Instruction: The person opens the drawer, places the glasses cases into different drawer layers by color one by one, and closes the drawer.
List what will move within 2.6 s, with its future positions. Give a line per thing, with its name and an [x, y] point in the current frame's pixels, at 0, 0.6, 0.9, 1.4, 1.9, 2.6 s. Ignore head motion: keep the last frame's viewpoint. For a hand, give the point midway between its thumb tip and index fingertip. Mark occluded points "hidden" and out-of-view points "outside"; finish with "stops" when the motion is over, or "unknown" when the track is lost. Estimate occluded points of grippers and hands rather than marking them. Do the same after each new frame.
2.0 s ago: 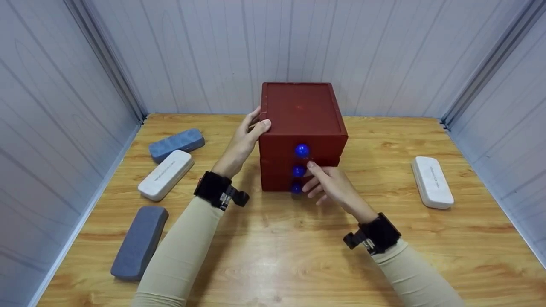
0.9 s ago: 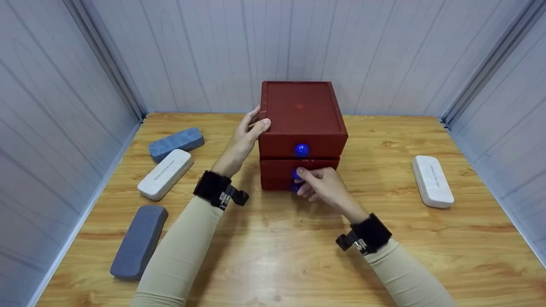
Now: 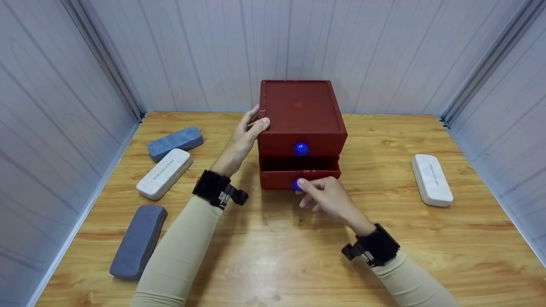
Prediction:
red drawer with blue knob: [299, 176] [300, 180] [301, 183] [301, 187] [302, 191] [302, 194]
right hand: [295, 188] [295, 197] [297, 202] [298, 211] [298, 218] [298, 223]

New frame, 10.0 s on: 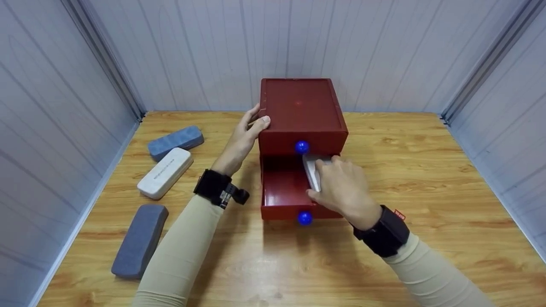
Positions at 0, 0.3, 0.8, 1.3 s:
right hand: [312, 182] [315, 182] [319, 179] [342, 152]

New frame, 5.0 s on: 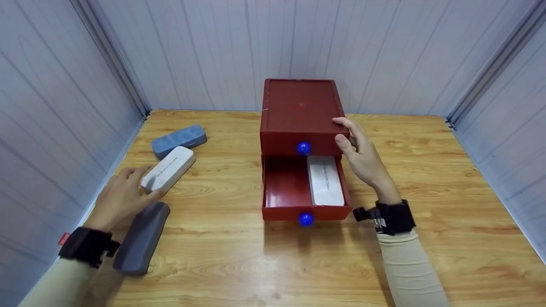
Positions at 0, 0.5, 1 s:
left hand: [155, 176] [172, 168] [170, 169]

